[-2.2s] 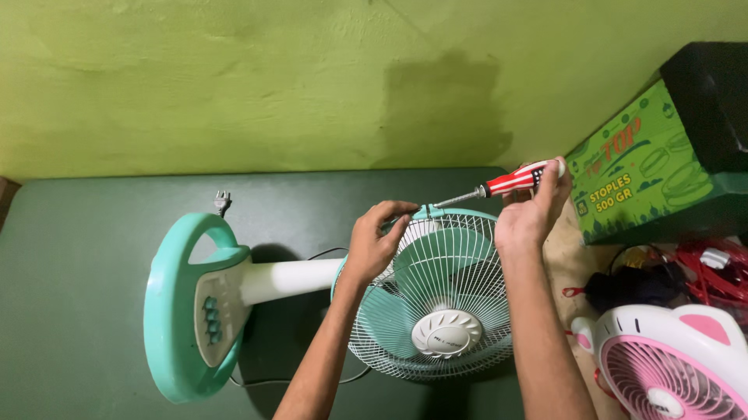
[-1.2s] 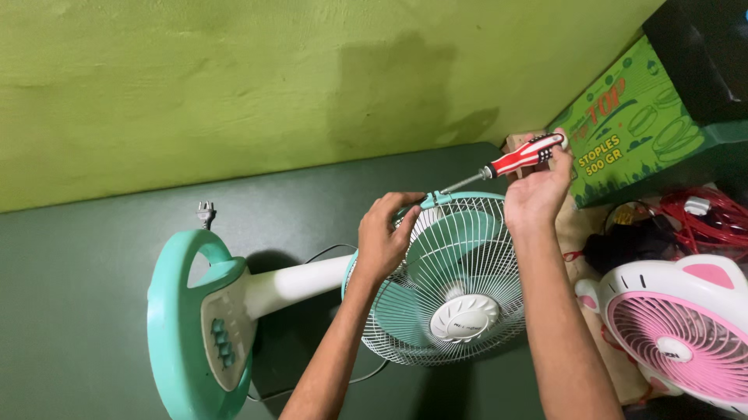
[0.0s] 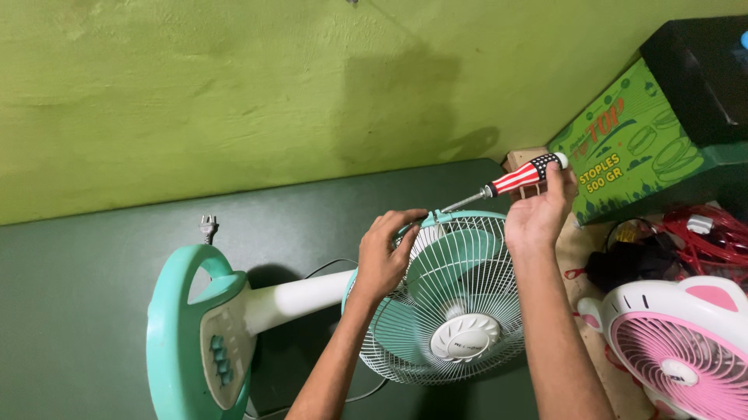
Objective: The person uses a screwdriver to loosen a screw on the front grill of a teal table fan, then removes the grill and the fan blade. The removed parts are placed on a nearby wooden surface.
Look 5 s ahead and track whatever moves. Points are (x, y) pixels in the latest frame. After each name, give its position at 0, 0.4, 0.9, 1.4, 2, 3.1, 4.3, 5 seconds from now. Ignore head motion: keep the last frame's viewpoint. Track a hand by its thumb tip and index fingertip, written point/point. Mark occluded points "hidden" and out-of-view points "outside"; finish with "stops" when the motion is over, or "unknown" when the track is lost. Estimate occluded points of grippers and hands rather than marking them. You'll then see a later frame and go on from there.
right hand: (556, 164)/(565, 161) (556, 168)/(557, 158) (563, 165)/(551, 157) (565, 164)/(555, 155) (552, 166)/(547, 155) (544, 167)/(544, 154) (553, 166)/(553, 161) (553, 166)/(558, 161)

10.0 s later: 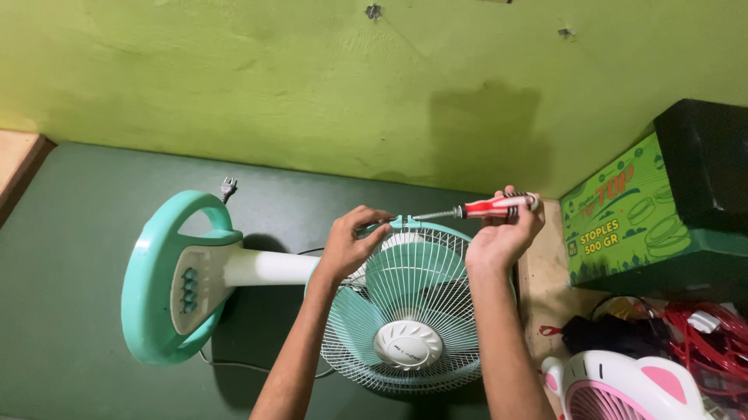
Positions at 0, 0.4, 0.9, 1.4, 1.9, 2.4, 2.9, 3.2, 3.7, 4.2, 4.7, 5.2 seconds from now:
left hand: (388, 227)/(391, 217) (382, 228)/(384, 216) (364, 222)/(379, 214) (372, 222)/(379, 214) (377, 226)/(380, 212) stops

